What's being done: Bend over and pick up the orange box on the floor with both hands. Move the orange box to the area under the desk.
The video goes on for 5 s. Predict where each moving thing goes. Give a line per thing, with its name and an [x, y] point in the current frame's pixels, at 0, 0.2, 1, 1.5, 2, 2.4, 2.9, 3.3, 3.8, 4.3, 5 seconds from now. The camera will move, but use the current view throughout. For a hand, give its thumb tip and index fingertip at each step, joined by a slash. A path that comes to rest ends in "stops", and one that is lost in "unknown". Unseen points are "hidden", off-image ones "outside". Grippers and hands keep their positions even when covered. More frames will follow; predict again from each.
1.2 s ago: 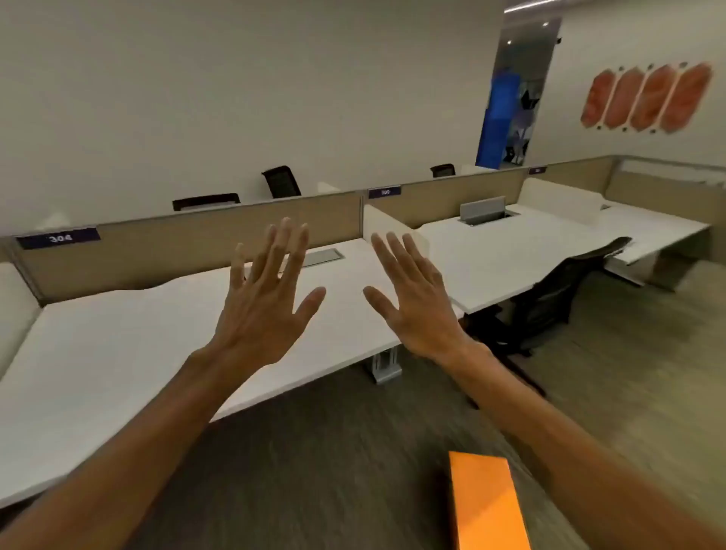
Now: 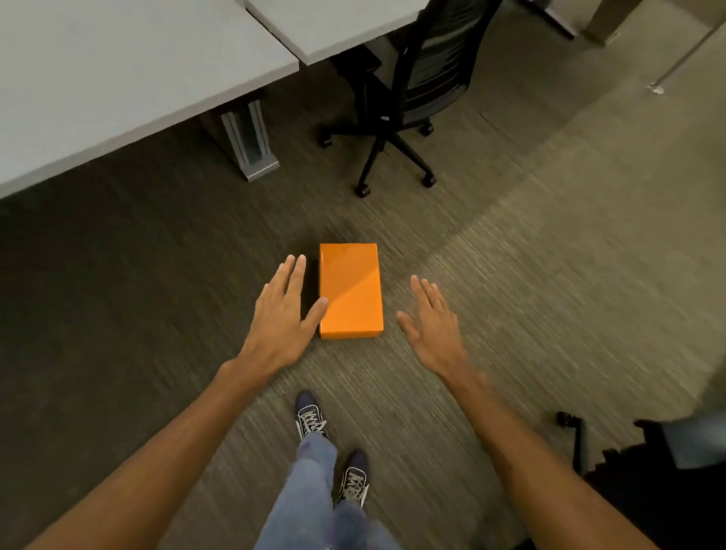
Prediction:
orange box: [351, 289] [351, 289] [351, 289] [348, 285] [321, 277] [290, 238] [228, 229] [167, 255] [94, 290] [46, 314] outside
left hand: [325, 297]/[299, 254] [339, 300]/[318, 267] [341, 322]/[319, 314] [335, 325]/[327, 320] [313, 320]/[301, 321] [288, 289]/[275, 290] [239, 284]/[228, 288] [191, 309]/[179, 318] [114, 343]/[103, 350] [61, 370]/[54, 373] outside
right hand: [400, 310]/[417, 276] [381, 308]/[399, 283] [370, 321]/[387, 313] [370, 320]/[378, 317] [354, 309]/[362, 306] [330, 263]/[337, 259] [279, 247]/[285, 241] [229, 263]/[229, 256] [163, 296]/[162, 291] [112, 319]/[114, 315] [52, 356]/[56, 353]

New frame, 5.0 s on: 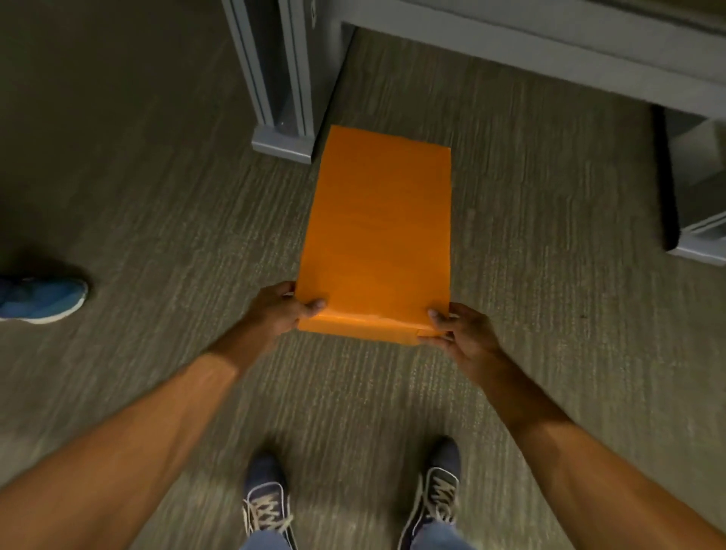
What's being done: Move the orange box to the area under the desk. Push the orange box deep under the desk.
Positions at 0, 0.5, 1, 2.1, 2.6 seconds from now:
orange box: [379, 232] [364, 196] [358, 173] [357, 144] [358, 137]
left hand: [324, 304]/[316, 291] [321, 232]/[316, 225] [319, 190]/[312, 186] [319, 188]/[327, 158] [322, 186]/[330, 150]
right hand: [428, 316]/[426, 310] [393, 246]/[398, 242] [383, 207]/[386, 207] [365, 200]/[369, 171] [371, 193]/[369, 158]

